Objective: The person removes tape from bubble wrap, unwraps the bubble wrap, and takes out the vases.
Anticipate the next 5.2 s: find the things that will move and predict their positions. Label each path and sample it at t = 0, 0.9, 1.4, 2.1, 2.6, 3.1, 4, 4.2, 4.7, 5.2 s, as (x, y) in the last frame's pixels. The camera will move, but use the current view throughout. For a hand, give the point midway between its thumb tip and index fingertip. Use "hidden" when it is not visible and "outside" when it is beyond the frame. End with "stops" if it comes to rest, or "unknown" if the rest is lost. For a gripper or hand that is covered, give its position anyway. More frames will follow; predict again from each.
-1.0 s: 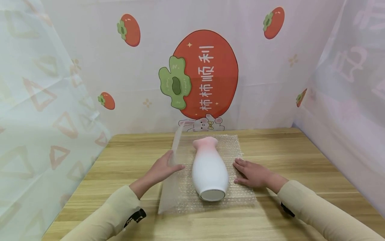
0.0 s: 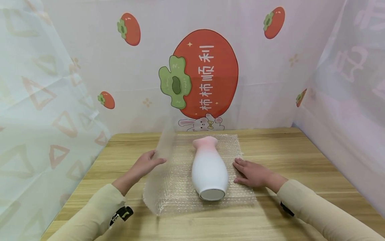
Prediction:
left hand: (156, 155) (147, 164) (142, 170) (140, 175) (141, 177) (139, 176) (144, 167) (147, 163) (161, 157) (174, 151)

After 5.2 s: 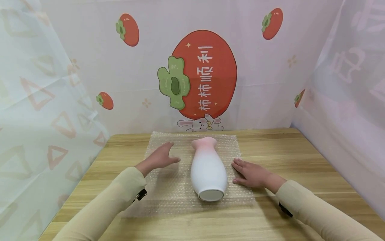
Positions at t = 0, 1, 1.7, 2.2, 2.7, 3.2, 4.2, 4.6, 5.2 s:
left hand: (173, 151) (193, 154) (199, 152) (203, 149) stops

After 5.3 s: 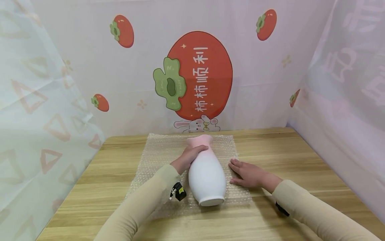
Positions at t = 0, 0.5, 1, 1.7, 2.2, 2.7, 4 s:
pink and white vase: (206, 172) (206, 172) (199, 170) (190, 163) (176, 151) (163, 144) (116, 139)
left hand: (201, 147) (199, 147) (193, 145) (180, 137) (165, 129) (153, 128) (107, 125)

